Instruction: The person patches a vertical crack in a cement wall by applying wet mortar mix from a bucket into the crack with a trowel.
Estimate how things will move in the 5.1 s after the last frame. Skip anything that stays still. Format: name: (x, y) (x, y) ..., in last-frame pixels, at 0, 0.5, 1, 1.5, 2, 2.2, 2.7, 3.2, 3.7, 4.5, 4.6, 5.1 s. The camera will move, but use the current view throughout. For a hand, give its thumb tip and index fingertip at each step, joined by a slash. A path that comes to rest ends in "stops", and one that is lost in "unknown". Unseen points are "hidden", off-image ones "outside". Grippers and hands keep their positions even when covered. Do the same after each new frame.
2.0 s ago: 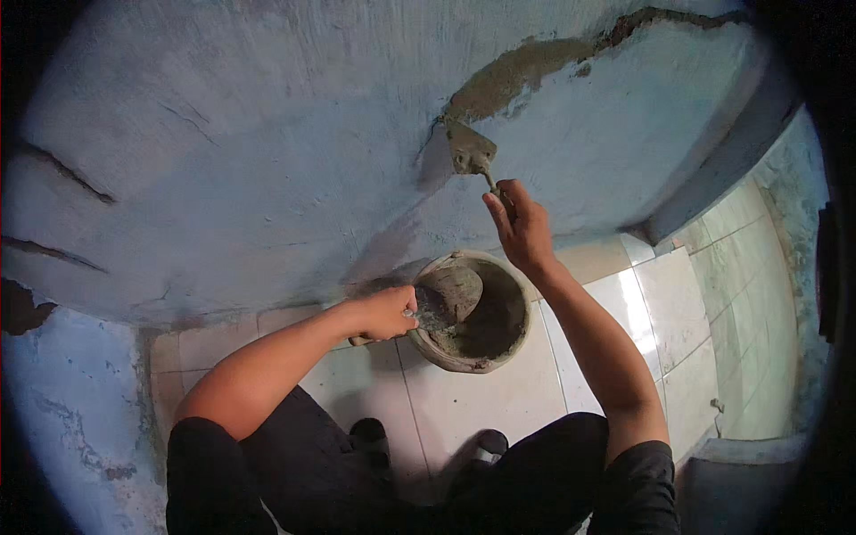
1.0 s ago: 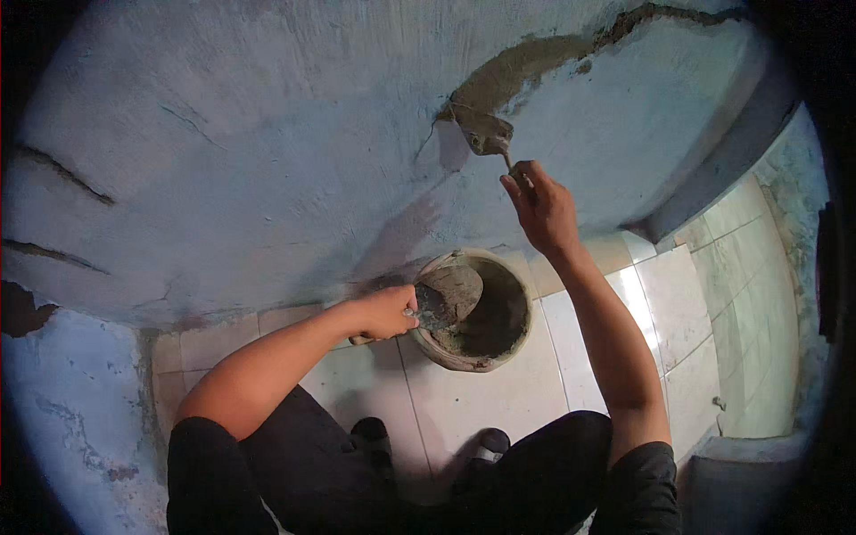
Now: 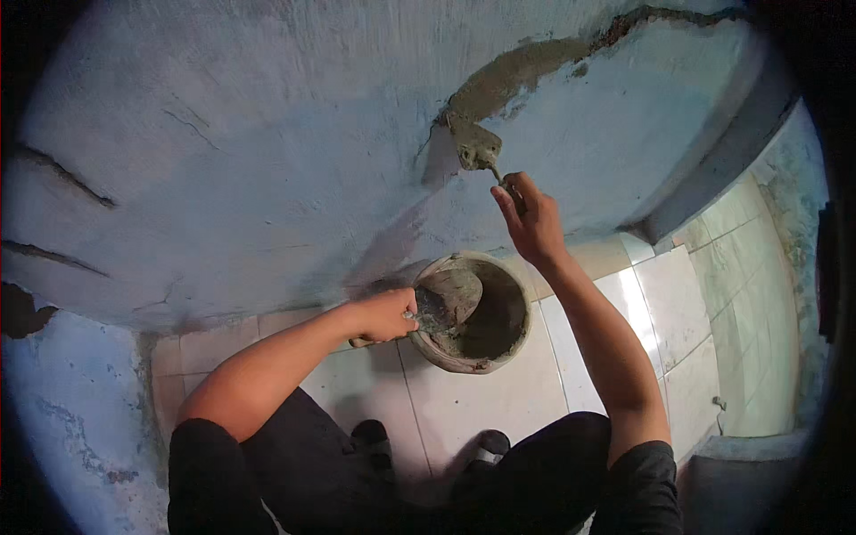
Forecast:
small pointed trowel: (479, 148) (464, 162) (469, 156) (471, 159) (479, 149) (466, 157) (467, 153) (457, 186) (488, 281) (518, 241) (528, 254) (542, 281)
large round-tipped trowel: (443, 301) (444, 303) (443, 302) (442, 302) (443, 302) (442, 304) (442, 302) (443, 303) (438, 292) (443, 285) (449, 285) (439, 269)
left hand: (417, 326)/(408, 314) (417, 327)/(409, 313) (417, 327)/(409, 313) (418, 328)/(409, 314) (417, 324)/(410, 309) (416, 329)/(408, 316) (416, 326)/(407, 315) (421, 326)/(412, 314) (414, 314)/(407, 302) (420, 310)/(415, 303) (421, 309)/(416, 304) (415, 301)/(410, 294)
right hand: (493, 191)/(506, 190) (485, 201)/(497, 195) (484, 199)/(496, 196) (486, 203)/(500, 200) (494, 193)/(505, 195) (484, 197)/(496, 199) (482, 197)/(495, 198) (495, 217)/(501, 213) (514, 282)/(523, 291) (531, 284)/(537, 275) (531, 296)/(539, 283) (547, 321)/(544, 319)

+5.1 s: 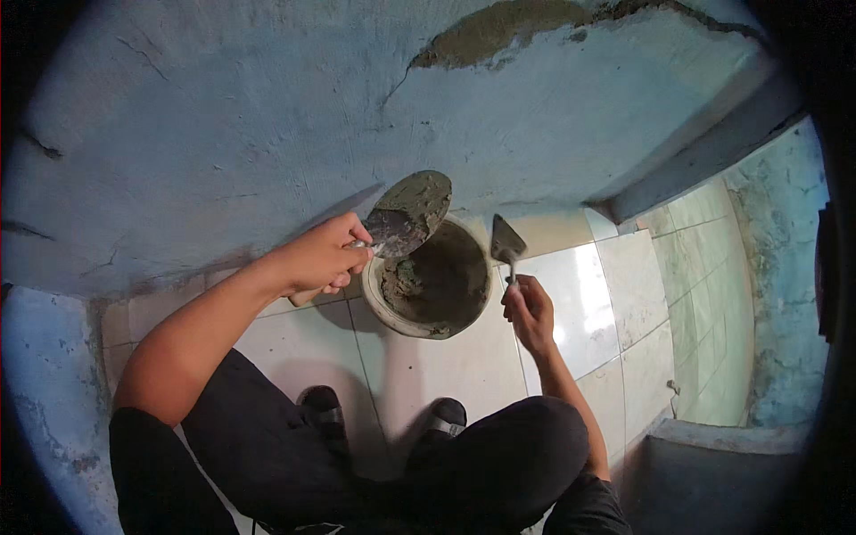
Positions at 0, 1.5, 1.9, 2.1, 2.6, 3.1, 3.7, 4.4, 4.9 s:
small pointed trowel: (507, 245) (449, 279) (459, 271) (455, 232) (449, 105) (431, 105) (438, 114) (448, 103) (441, 101)
large round-tipped trowel: (400, 222) (397, 230) (397, 242) (404, 254) (414, 262) (407, 257) stops
left hand: (373, 256)/(367, 248) (364, 265)/(360, 248) (365, 272)/(360, 252) (370, 283)/(365, 264) (381, 291)/(373, 271) (372, 285)/(365, 266) stops
right hand: (510, 287)/(506, 285) (485, 299)/(493, 290) (495, 295)/(492, 309) (499, 242)/(496, 258) (457, 156)/(469, 144) (446, 152)/(456, 142) (452, 161)/(460, 152) (462, 151)/(471, 141) (457, 151)/(467, 143)

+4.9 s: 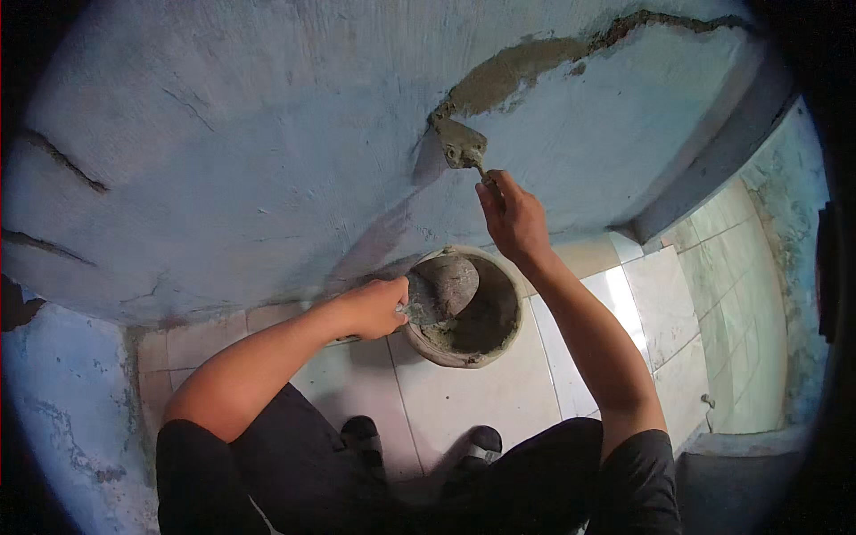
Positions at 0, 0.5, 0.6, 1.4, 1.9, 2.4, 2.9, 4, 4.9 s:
small pointed trowel: (463, 146) (464, 147) (470, 140) (473, 138) (473, 136) (475, 131) (479, 133) (459, 151) (460, 156)

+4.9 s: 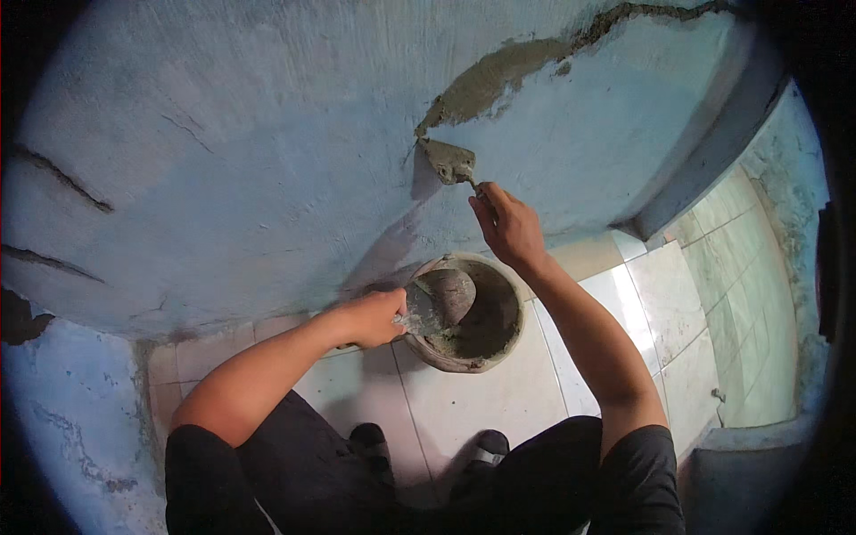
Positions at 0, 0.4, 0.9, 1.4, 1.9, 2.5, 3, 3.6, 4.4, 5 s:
small pointed trowel: (452, 163) (445, 182) (502, 270) (512, 281) (504, 263) (518, 283) (482, 294) (477, 301) (476, 278) (455, 169)
large round-tipped trowel: (433, 304) (433, 305) (433, 290) (444, 283) (434, 280) (425, 280) (424, 280) (420, 286) (419, 282) (428, 291)
left hand: (404, 330)/(396, 313) (405, 331)/(397, 313) (404, 315)/(399, 298) (408, 312)/(406, 303) (406, 309)/(401, 300) (399, 309)/(392, 294) (398, 311)/(392, 295) (398, 311)/(392, 296) (398, 309)/(386, 298) (402, 322)/(392, 305)
right hand: (475, 203)/(482, 193) (474, 216)/(488, 207) (526, 270)/(527, 290) (532, 286)/(529, 308) (544, 282)/(544, 270) (550, 273)/(550, 274) (511, 284)/(514, 283) (509, 290)/(512, 286) (508, 278)/(507, 264) (482, 208)/(494, 196)

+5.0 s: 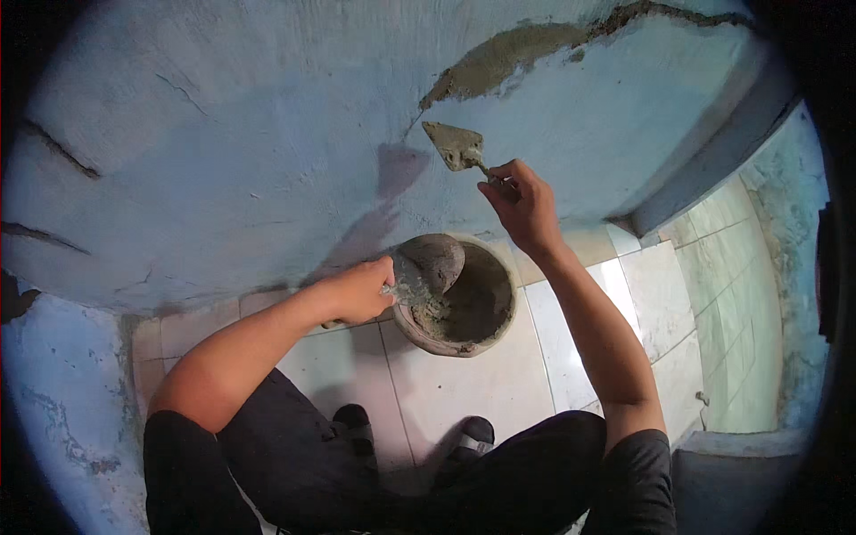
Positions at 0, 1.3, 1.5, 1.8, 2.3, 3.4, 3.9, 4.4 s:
small pointed trowel: (459, 147) (457, 138) (458, 132) (458, 134) (459, 135) (473, 282) (455, 168) (474, 251)
large round-tipped trowel: (423, 270) (423, 273) (422, 273) (423, 274) (423, 275) (417, 261) (421, 270) (412, 256)
left hand: (394, 300)/(385, 283) (394, 303)/(385, 284) (392, 302)/(383, 284) (393, 303)/(384, 286) (394, 303)/(384, 286) (388, 288)/(381, 272) (391, 297)/(384, 281) (385, 282)/(378, 272)
right hand: (484, 188)/(497, 177) (476, 176)/(488, 169) (478, 174)/(490, 166) (478, 174)/(489, 168) (476, 176)/(488, 169) (507, 273)/(513, 277) (490, 191)/(490, 197) (511, 250)/(510, 247)

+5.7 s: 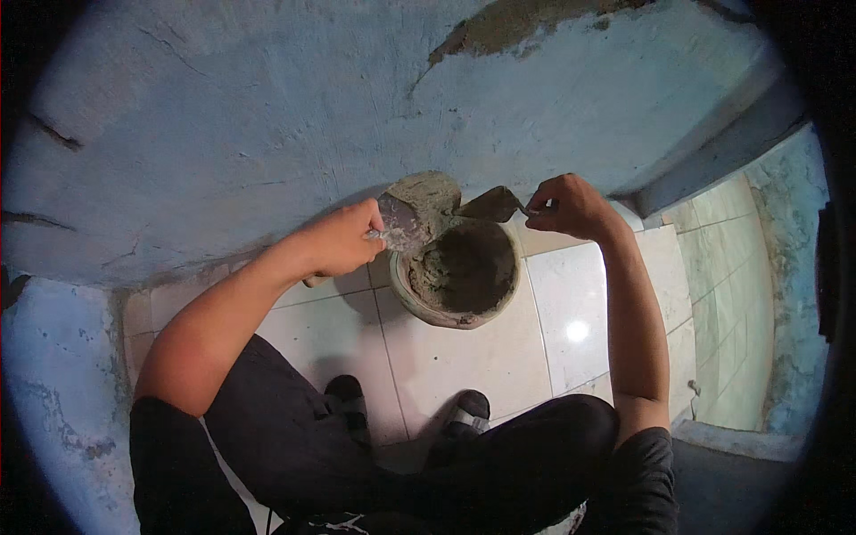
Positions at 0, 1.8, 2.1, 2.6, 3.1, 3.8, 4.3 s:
small pointed trowel: (495, 206) (470, 99) (464, 98) (463, 102) stops
large round-tipped trowel: (412, 215) (419, 229) stops
right hand: (534, 221)/(535, 209) (487, 144)/(497, 132) (483, 144)/(493, 133) (482, 147)/(491, 135) stops

